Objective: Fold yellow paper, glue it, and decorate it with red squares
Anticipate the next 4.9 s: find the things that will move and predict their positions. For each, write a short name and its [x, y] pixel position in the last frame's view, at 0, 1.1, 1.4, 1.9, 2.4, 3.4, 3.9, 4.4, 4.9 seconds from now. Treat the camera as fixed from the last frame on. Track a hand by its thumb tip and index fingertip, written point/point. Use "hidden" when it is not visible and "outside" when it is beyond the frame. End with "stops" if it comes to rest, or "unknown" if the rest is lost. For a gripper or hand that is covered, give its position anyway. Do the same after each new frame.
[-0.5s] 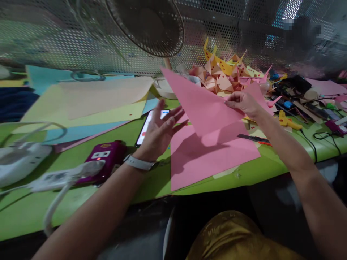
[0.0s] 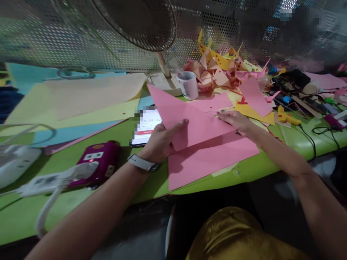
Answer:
pink triangular folded paper: [190, 124] [191, 127] [187, 124] [195, 128] [197, 142] [203, 145] [200, 123] [206, 133] [207, 134]
left hand: [191, 121]/[187, 121] [190, 122]/[186, 122] [188, 122]/[185, 121] [199, 129]/[198, 130] [179, 116]/[178, 109] [170, 108]/[170, 118] [192, 129]/[182, 101] [194, 144]/[205, 141] [204, 145]/[214, 143]
right hand: [212, 112]/[216, 121] [219, 129]/[226, 131] [222, 130]/[226, 130] [214, 126]/[221, 128] [212, 139]/[219, 135] [216, 137]/[221, 136] [217, 121]/[218, 125] [239, 131]/[232, 133] [220, 141]/[218, 142]

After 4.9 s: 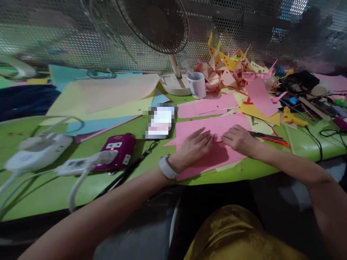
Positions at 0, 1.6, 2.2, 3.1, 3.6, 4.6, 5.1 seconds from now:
left hand: [209, 142]/[219, 141] [204, 137]/[197, 142] [197, 132]/[194, 128] [216, 160]/[219, 135] [216, 162]/[219, 138] [217, 159]/[216, 133] [216, 159]/[216, 135]
right hand: [224, 139]/[222, 140] [224, 138]/[227, 140] [223, 137]/[230, 138] [239, 135]/[247, 136] [214, 163]/[211, 139] [216, 161]/[214, 136] [218, 163]/[216, 136]

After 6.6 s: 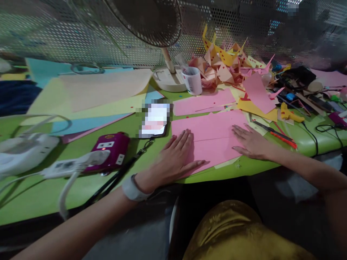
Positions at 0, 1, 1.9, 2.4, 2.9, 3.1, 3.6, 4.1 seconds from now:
left hand: [202, 163]/[194, 134] [197, 143]/[202, 144] [201, 132]/[204, 133] [205, 140]/[213, 131] [214, 150]/[212, 134] [214, 150]/[213, 134] [212, 151]/[211, 134] [217, 155]/[212, 134]
right hand: [233, 149]/[229, 131] [225, 136]/[222, 138] [219, 131]/[220, 133] [220, 131]/[222, 132] [223, 131]/[227, 132] [230, 128]/[235, 129] [212, 156]/[211, 133] [215, 157]/[212, 131]

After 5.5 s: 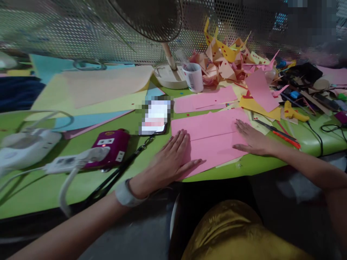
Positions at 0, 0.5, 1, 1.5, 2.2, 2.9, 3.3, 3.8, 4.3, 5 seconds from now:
pink triangular folded paper: [210, 126] [212, 127] [212, 123] [211, 124] [215, 123] [211, 125] [212, 121] [214, 110] [217, 126] [223, 116]
left hand: [198, 163]/[192, 134] [197, 161]/[195, 136] [209, 146]/[209, 128] [213, 147]/[211, 129] [231, 144]/[228, 124] [185, 151]/[183, 127] [211, 137]/[204, 148] [206, 107]/[204, 113] [213, 118]/[210, 124] [221, 132]/[220, 134]
right hand: [233, 148]/[232, 122] [251, 180]/[231, 146] [213, 153]/[209, 132] [211, 152]/[210, 130] [230, 149]/[230, 125] [230, 131]/[226, 126] [233, 127]/[228, 130] [235, 111]/[224, 102] [223, 135]/[208, 134] [220, 125]/[225, 124]

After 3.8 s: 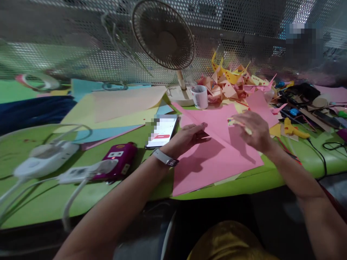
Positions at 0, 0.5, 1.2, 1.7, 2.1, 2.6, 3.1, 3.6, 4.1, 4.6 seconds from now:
pink triangular folded paper: [216, 127] [218, 141] [224, 132] [222, 133] [224, 136] [224, 138] [224, 139] [215, 129] [215, 130] [211, 128]
left hand: [209, 124]/[206, 129] [215, 134]/[212, 140] [221, 148]/[221, 150] [226, 150]/[226, 153] [228, 153]/[223, 157] [229, 150]/[220, 158] [229, 150]/[219, 160] [217, 134]/[213, 142] [218, 134]/[219, 138] [214, 132]/[215, 135]
right hand: [235, 128]/[225, 120] [224, 150]/[210, 149] [221, 141]/[226, 140] [220, 140]/[223, 132] [221, 140]/[226, 142] [219, 141]/[228, 143] [219, 141]/[228, 144] [246, 111]/[233, 120] [224, 130]/[224, 133] [230, 125]/[228, 127]

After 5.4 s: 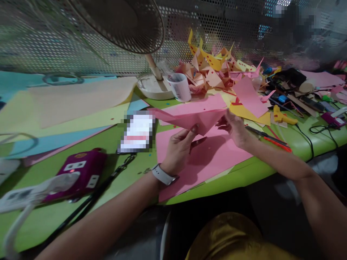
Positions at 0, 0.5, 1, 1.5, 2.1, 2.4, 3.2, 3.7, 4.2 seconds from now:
pink triangular folded paper: [196, 120] [198, 122] [194, 127] [191, 129] [193, 129] [193, 128] [194, 129] [192, 128] [191, 129]
left hand: [199, 126]/[198, 132] [201, 127]/[200, 132] [210, 134]/[209, 133] [210, 134]/[208, 130] [209, 134]/[206, 134] [209, 134]/[207, 135] [211, 135]/[209, 136] [211, 134]/[207, 137] [212, 135]/[211, 132]
right hand: [224, 108]/[220, 119] [211, 123]/[214, 128] [210, 128]/[213, 132] [211, 127]/[214, 130] [224, 109]/[221, 113] [212, 124]/[216, 126] [220, 113]/[221, 119] [210, 124]/[216, 130] [209, 127]/[214, 132]

